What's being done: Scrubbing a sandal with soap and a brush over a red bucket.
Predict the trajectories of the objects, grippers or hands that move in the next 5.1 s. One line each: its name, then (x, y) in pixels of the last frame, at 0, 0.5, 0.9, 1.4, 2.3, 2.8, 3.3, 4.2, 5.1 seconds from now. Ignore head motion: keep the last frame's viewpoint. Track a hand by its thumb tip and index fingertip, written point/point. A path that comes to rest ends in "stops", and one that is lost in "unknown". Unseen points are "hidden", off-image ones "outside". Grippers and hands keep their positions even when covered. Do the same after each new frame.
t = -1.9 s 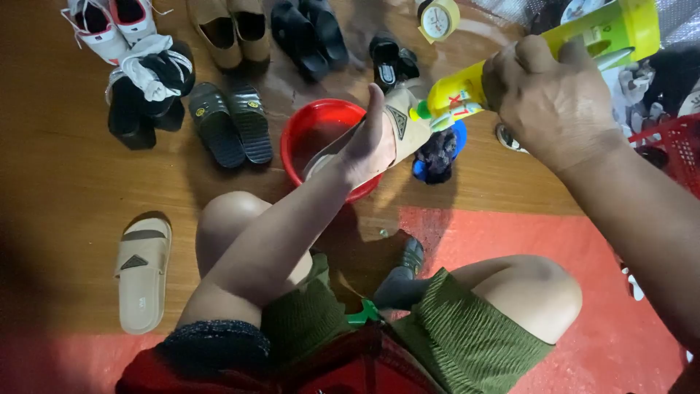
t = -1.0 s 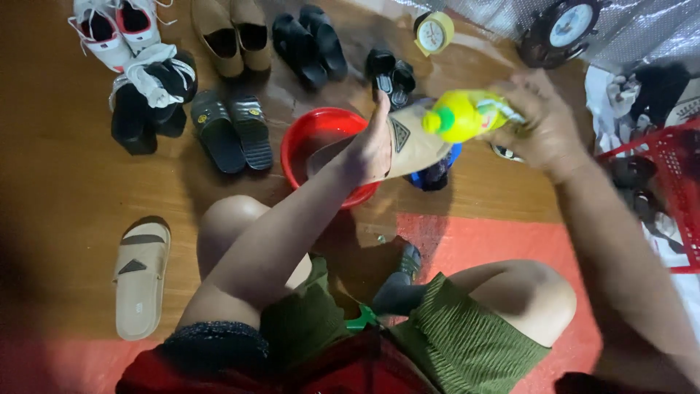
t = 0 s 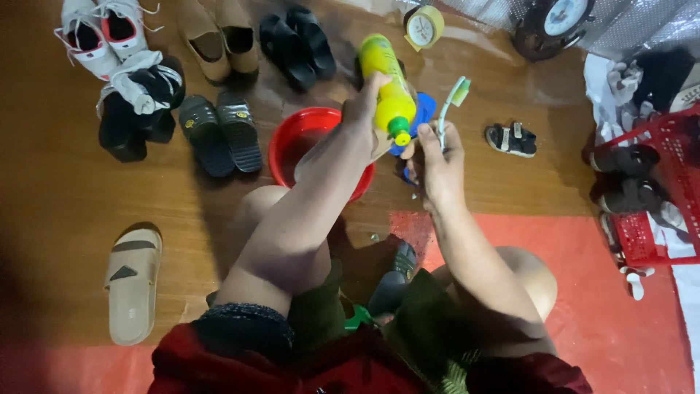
beige slide sandal: (323, 148) (327, 137) (326, 135) (341, 128) (388, 148) (399, 152) (405, 151) (406, 149) (390, 132)
yellow dish soap bottle: (386, 88) (376, 76) (377, 76) (422, 95) (582, 55) (558, 64) (549, 68) (536, 71) (525, 77)
white and green toothbrush: (443, 120) (429, 130) (427, 133) (459, 123) (586, 98) (556, 100) (555, 104) (541, 107) (538, 99)
left hand: (398, 75)/(389, 93) (382, 77)/(369, 82) (380, 76)/(361, 89) (432, 102)/(413, 97) (360, 129)/(391, 128) (378, 112)/(424, 128) (384, 93)/(444, 116) (385, 96)/(432, 117) (426, 136)/(424, 111)
right hand: (428, 125)/(427, 131) (414, 140)/(417, 141) (412, 141)/(413, 142) (451, 119)/(433, 136) (550, 83)/(561, 65) (521, 91)/(532, 75) (521, 89)/(536, 75) (505, 96)/(518, 84) (517, 83)/(505, 83)

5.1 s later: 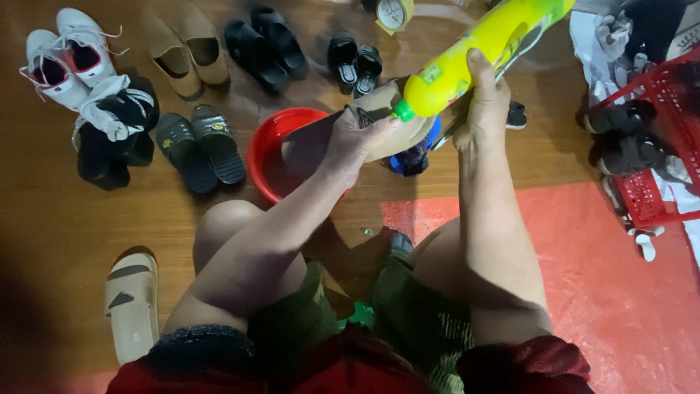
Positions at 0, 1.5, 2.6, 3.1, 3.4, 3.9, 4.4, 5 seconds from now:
beige slide sandal: (355, 126) (331, 110) (377, 143) (362, 133) (359, 142) stops
yellow dish soap bottle: (487, 49) (481, 51) (487, 58) (486, 55) (521, 45) (492, 45) (478, 49) (489, 45)
white and green toothbrush: (503, 70) (497, 73) (506, 69) (502, 68) (517, 80) (496, 86) (470, 83) (491, 81)
left hand: (391, 125)/(387, 100) (385, 127)/(373, 104) (373, 106)/(380, 113) (379, 117)/(374, 105) (348, 93)/(381, 101) (337, 92)/(382, 101) (331, 92)/(391, 99) (328, 90)/(390, 93)
right hand: (477, 57)/(469, 58) (474, 65)/(455, 61) (491, 54)/(467, 59) (482, 61)/(470, 57) (488, 67)/(504, 41) (455, 75)/(473, 52) (428, 89)/(455, 56) (451, 75)/(470, 52)

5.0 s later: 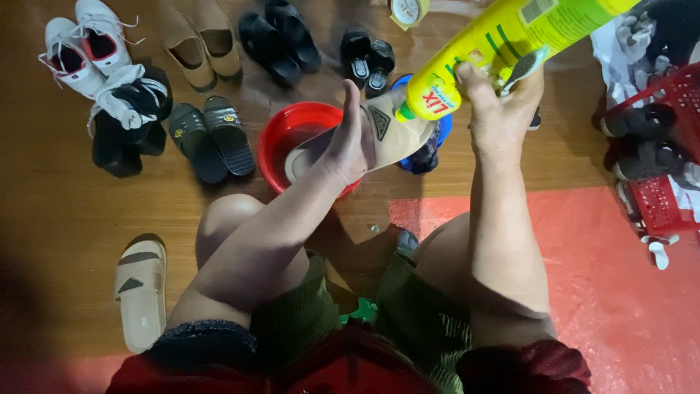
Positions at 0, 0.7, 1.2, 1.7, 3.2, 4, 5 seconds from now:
yellow dish soap bottle: (512, 44) (512, 43) (501, 47) (502, 49) (513, 51) (484, 49) (494, 48)
white and green toothbrush: (512, 81) (514, 78) (504, 75) (522, 80) (510, 98) (471, 94) (492, 87)
left hand: (344, 85)/(405, 90) (343, 87)/(393, 93) (346, 86)/(400, 96) (347, 87)/(395, 97) (350, 88)/(401, 103) (334, 87)/(388, 96) (338, 89)/(391, 100)
right hand: (470, 73)/(491, 50) (471, 71)/(499, 45) (461, 73)/(493, 43) (472, 67)/(489, 49) (462, 82)/(484, 63) (420, 111)/(439, 77) (442, 90)/(452, 66)

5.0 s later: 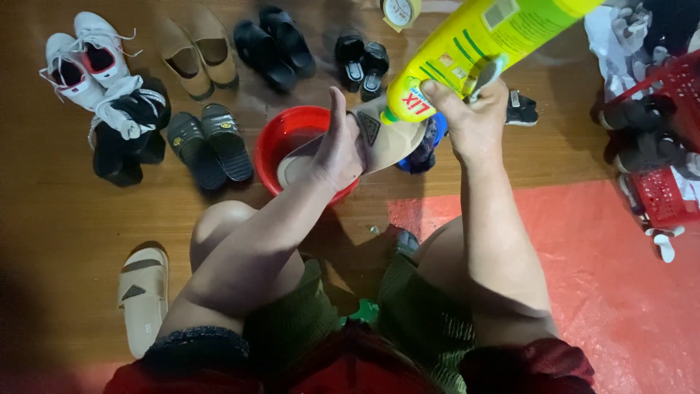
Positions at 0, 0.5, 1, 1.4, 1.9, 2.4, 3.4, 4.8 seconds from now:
beige slide sandal: (367, 142) (365, 143) (365, 144) (326, 123) (201, 110) (205, 103) (208, 115) (337, 135)
yellow dish soap bottle: (481, 46) (477, 50) (491, 53) (473, 75) (335, 117) (316, 127) (354, 118) outside
white and green toothbrush: (481, 85) (490, 82) (498, 78) (482, 99) (342, 136) (321, 158) (340, 172) (456, 49)
left hand: (330, 92)/(384, 102) (330, 94)/(385, 104) (331, 95)/(377, 104) (274, 78)/(343, 81) (81, 94)/(166, 51) (77, 100)/(188, 62) (89, 90)/(176, 90) (295, 73)/(362, 101)
right hand: (432, 90)/(441, 66) (444, 84)/(450, 65) (457, 75)/(462, 61) (460, 80)/(451, 78) (331, 145)/(334, 137) (314, 158)/(322, 152) (380, 133)/(365, 134) (422, 43)/(423, 34)

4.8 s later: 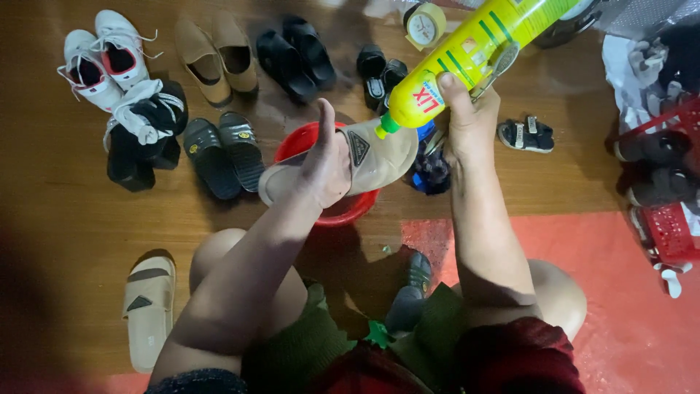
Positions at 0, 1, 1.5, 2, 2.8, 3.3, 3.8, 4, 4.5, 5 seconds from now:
beige slide sandal: (355, 162) (329, 138) (335, 135) (334, 143) (382, 131) (375, 125) (363, 102) (350, 109) (337, 119) (305, 116)
yellow dish soap bottle: (476, 53) (411, 187) stops
white and green toothbrush: (481, 88) (401, 212) (405, 217) (487, 172) (424, 124) (417, 121) (417, 110) (406, 150) (371, 172) (341, 192)
left hand: (319, 102)/(381, 128) (308, 106)/(331, 110) (310, 109)/(337, 108) (306, 101)/(344, 112) (312, 202)/(307, 178) (330, 213)/(323, 196) (361, 97)/(360, 97) (355, 91)/(353, 92) (339, 99)/(334, 100) (306, 88)/(307, 92)
right hand: (447, 81)/(448, 69) (429, 181)/(408, 187) (434, 188)/(411, 192) (463, 161)/(468, 160) (404, 131)/(408, 135) (400, 127)/(401, 127) (402, 105)/(402, 107) (399, 136)/(402, 136) (322, 190)/(330, 186) (347, 203)/(349, 199)

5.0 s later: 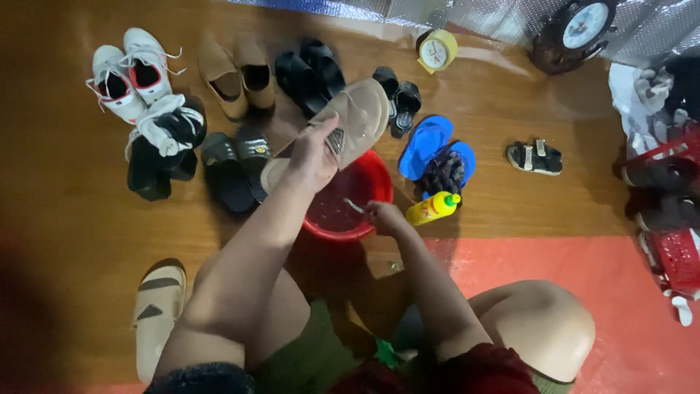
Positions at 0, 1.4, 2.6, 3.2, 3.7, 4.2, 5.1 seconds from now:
beige slide sandal: (337, 134) (335, 129) (337, 128) (349, 145) (348, 138) (351, 143) (327, 131)
white and green toothbrush: (359, 208) (352, 158) (363, 151) (383, 139) (384, 140) (385, 142) (369, 147)
left hand: (341, 108)/(341, 111) (322, 109)/(331, 109) (308, 95)/(327, 97) (322, 104)/(334, 104) (314, 110)/(327, 111) (320, 109)/(336, 107) (374, 164)/(368, 143)
right hand: (365, 219)/(366, 216) (361, 179)/(358, 158) (366, 178)/(370, 158) (374, 163)/(383, 144) (376, 171)/(383, 148) (376, 170)/(382, 150) (372, 172)/(378, 149)

